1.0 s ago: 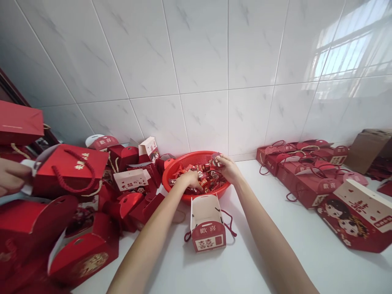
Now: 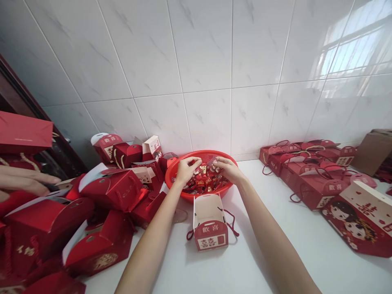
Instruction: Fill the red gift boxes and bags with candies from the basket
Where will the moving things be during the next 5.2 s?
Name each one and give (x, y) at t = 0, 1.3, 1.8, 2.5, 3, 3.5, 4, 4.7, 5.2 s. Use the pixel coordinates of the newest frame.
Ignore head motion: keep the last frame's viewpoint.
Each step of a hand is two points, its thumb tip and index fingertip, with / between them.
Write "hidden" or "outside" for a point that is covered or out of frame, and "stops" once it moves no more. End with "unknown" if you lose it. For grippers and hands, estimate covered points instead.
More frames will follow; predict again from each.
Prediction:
small red gift box with cream label: (210, 225) (210, 225) (210, 225) (210, 227) (211, 228) (211, 227) (213, 230) (214, 236) (213, 235)
handful of wrapped candies: hidden (216, 158) (209, 167) (205, 191) (206, 210) hidden hidden hidden hidden
small red wrapped candy: (198, 169) (202, 181) (201, 204) hidden hidden hidden hidden hidden hidden
left hand: (201, 160)/(202, 161) (206, 178)/(208, 181) (203, 196)/(198, 202) (194, 211)/(189, 210) (192, 212)/(194, 213) (194, 212)/(197, 213) (206, 227)/(199, 220) (211, 242)/(217, 227) (213, 239)/(225, 214)

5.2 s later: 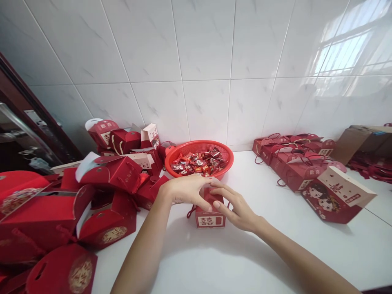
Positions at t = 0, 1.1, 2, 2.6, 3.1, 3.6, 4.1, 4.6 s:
small red gift box with cream label: (210, 211) (210, 209) (214, 210) (216, 211) (217, 211) (220, 210) (226, 209) (364, 215)
left hand: (212, 210)/(222, 193) (205, 200)/(206, 191) (211, 205)/(207, 200) (205, 211)/(210, 201) (199, 200)/(210, 195) (224, 176)/(224, 169) (234, 180)/(235, 164) (235, 189)/(236, 178)
right hand: (215, 203)/(209, 196) (216, 203)/(213, 199) (226, 192)/(231, 197) (221, 201)/(221, 205) (222, 200)/(221, 203) (222, 188)/(222, 192) (230, 181)/(232, 189) outside

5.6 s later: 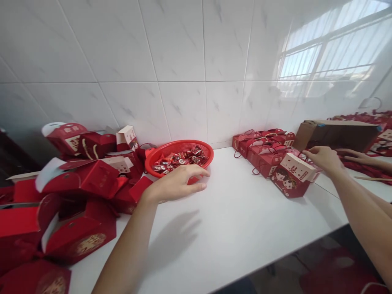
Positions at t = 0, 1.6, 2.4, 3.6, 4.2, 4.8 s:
red gift box with white interior and red cords: (80, 178) (97, 176) (187, 180) (202, 199) (197, 202) (192, 202)
left hand: (205, 184)/(210, 178) (79, 160)/(87, 148) (182, 168)/(185, 151) (192, 207)/(195, 184) (183, 210)/(181, 189) (176, 197)/(178, 185)
right hand: (303, 150)/(306, 154) (172, 181)/(171, 185) (202, 165)/(189, 158) (205, 190)/(204, 184) (216, 201)/(204, 183) (210, 197)/(200, 179)

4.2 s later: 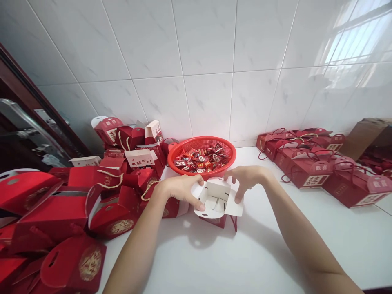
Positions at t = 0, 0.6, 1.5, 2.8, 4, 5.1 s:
red gift box with white interior and red cords: (216, 203) (211, 202) (207, 203) stops
handful of red and white wrapped candies: hidden hidden (207, 154) (209, 148) (215, 148) (216, 148)
left hand: (203, 211)/(201, 187) (196, 197)/(198, 183) (204, 173)/(208, 165) (193, 159)/(198, 151) (200, 169)/(206, 165) (200, 152)/(199, 146)
right hand: (238, 207)/(225, 184) (231, 202)/(220, 180) (207, 156)/(204, 155) (208, 147)/(211, 147) (211, 142)/(214, 145) (211, 142)/(214, 145)

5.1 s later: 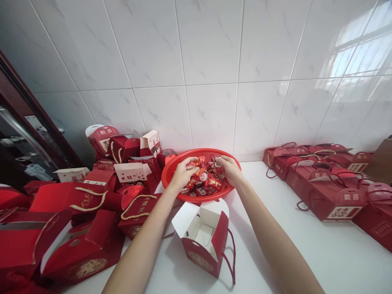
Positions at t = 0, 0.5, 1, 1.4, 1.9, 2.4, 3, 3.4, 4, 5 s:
left hand: (200, 168)/(199, 160) (202, 168)/(200, 160) (202, 164)/(197, 164) (199, 181)/(206, 177) (202, 191)/(199, 174) (199, 178)/(203, 168) (199, 171)/(203, 168) (204, 189)/(204, 185) (202, 157)/(201, 156) (207, 162)/(207, 162)

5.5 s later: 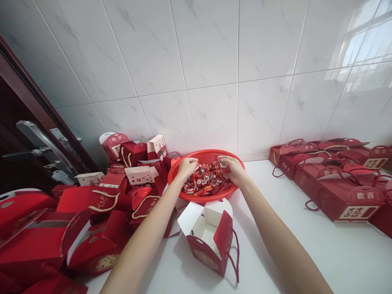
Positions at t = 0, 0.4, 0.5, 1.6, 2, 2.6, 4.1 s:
left hand: (198, 165)/(201, 163) (196, 177)/(196, 172) (195, 179)/(195, 173) (200, 156)/(202, 160) unknown

